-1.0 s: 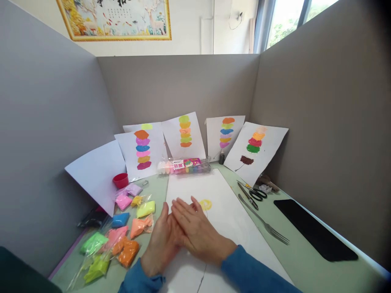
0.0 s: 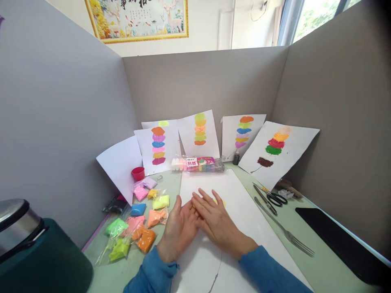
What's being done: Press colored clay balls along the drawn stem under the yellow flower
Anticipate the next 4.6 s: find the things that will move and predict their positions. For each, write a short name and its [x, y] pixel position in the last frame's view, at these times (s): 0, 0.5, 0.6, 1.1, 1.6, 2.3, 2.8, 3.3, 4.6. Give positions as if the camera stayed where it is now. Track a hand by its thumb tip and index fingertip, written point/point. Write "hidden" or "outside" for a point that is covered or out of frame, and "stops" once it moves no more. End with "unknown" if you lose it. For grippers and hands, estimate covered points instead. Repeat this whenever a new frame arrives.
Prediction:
small yellow clay ball: hidden [190, 210] [191, 207] [198, 209] [201, 213] [199, 214] [199, 213] [203, 215] hidden
left hand: [183, 195]/[200, 193] [182, 195]/[199, 194] [182, 194]/[199, 193] [199, 208]/[202, 203] [204, 207]/[207, 219] [204, 211]/[205, 218] [204, 213]/[206, 217] [209, 222]/[207, 211] [191, 198]/[203, 200]
right hand: [196, 223]/[190, 202] [195, 227]/[187, 208] [197, 221]/[190, 204] [202, 214]/[195, 200] [327, 230]/[344, 229] [313, 235]/[330, 227] [314, 236]/[329, 229] [316, 237]/[331, 226] [198, 246]/[196, 210]

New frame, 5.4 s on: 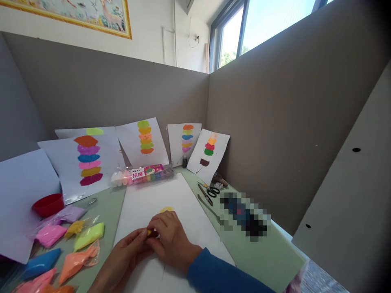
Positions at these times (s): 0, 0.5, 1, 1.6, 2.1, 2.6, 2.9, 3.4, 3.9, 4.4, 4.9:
small yellow clay ball: [149, 233] [150, 233] [150, 233] [150, 236] [148, 234] [151, 232] [153, 231] [160, 223] [165, 217] [170, 211] [167, 213]
left hand: [153, 235]/[156, 232] [151, 231]/[154, 235] [151, 231]/[157, 236] [151, 234]/[157, 239] [151, 231]/[154, 237] [152, 234]/[156, 235] [152, 229]/[157, 237] [156, 231]/[158, 239] [152, 231]/[157, 243] [152, 241]/[157, 234] [161, 260]/[160, 234]
right hand: [150, 239]/[149, 231] [148, 239]/[146, 231] [152, 237]/[150, 234] [148, 240]/[149, 233] [149, 239]/[148, 231] [152, 238]/[150, 231] [155, 237]/[152, 231] [158, 236]/[153, 233] [155, 236]/[151, 236] [173, 211]/[171, 211] [170, 215]/[169, 217]

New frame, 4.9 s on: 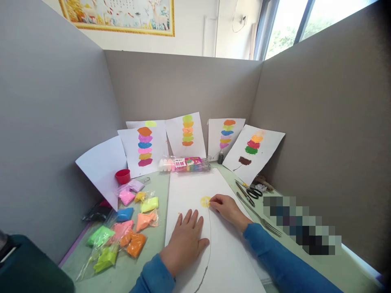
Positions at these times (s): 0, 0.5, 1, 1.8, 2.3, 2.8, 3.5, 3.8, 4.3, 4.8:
right hand: [212, 203]/[210, 205] [211, 199]/[208, 198] [210, 200]/[207, 201] [208, 201]/[207, 203] [212, 196]/[208, 198] [213, 197]/[208, 197] [211, 200]/[207, 202] [212, 200]/[207, 202] [213, 202]/[206, 203] [217, 198]/[212, 194]

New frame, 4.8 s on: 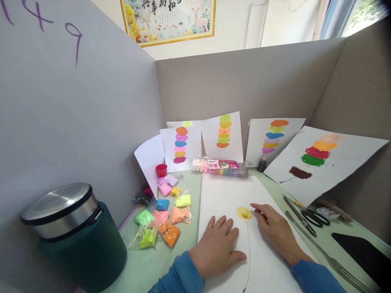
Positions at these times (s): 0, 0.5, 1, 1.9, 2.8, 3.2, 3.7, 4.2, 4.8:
bag of peach-orange clay: [181, 215] [181, 215] [187, 215] [212, 212] [225, 223] [225, 223] [224, 222] [223, 224] [223, 213]
left hand: [250, 258]/[242, 231] [184, 193]/[182, 193] [187, 196]/[184, 196] [208, 216]/[210, 202] [225, 231]/[229, 212] [230, 230]/[228, 211] [229, 226]/[230, 211] [230, 230]/[230, 212] [231, 226]/[220, 231]
right hand: [259, 212]/[252, 205] [260, 211]/[253, 205] [263, 211]/[255, 204] [259, 202]/[250, 197] [233, 214]/[233, 227] [231, 217]/[233, 229] [233, 222]/[233, 232] [231, 227]/[233, 231] [229, 220]/[230, 227]

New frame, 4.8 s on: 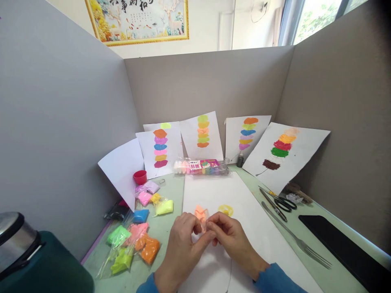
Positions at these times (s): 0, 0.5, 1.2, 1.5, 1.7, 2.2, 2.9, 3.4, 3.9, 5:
bag of peach-orange clay: [201, 217] [207, 219] [203, 227] [204, 223] [201, 222] [200, 227] [201, 232] stops
left hand: [210, 229]/[200, 236] [202, 226]/[201, 239] [211, 240]/[202, 206] [209, 230]/[211, 221] [207, 226]/[210, 220] [207, 233]/[210, 228] [213, 239]/[214, 231] [210, 234]/[216, 236] [214, 247]/[217, 232] [212, 247]/[211, 217]
right hand: [208, 223]/[210, 230] [207, 228]/[211, 236] [212, 221]/[216, 229] [214, 217]/[217, 223] [214, 215]/[217, 219] [213, 223]/[206, 221] [213, 235]/[206, 230] [211, 236]/[205, 233] [213, 230]/[208, 229] [212, 232]/[206, 234]

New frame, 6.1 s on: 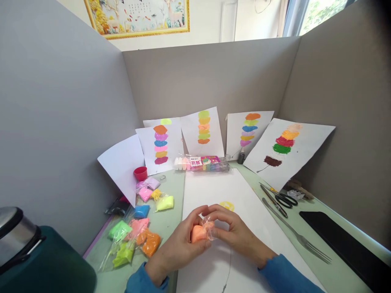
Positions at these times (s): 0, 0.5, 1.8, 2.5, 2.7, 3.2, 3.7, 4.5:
bag of peach-orange clay: [201, 232] [201, 229] [197, 221] [196, 220] [195, 220] [195, 220] [196, 220] [202, 227]
small peach-orange clay piece: hidden [216, 220] [218, 206] [219, 203] [220, 204] [217, 207] hidden hidden
left hand: [212, 242]/[209, 208] [211, 238]/[207, 206] [206, 228]/[202, 204] [204, 224]/[200, 203] [203, 224]/[200, 204] [204, 226]/[201, 204] [204, 225]/[202, 204] [210, 235]/[213, 219]
right hand: [209, 230]/[207, 229] [213, 221]/[211, 224] [221, 204]/[216, 204] [222, 202]/[214, 199] [220, 205]/[213, 199] [219, 207]/[216, 207] [220, 212]/[213, 215] [212, 225]/[207, 223]

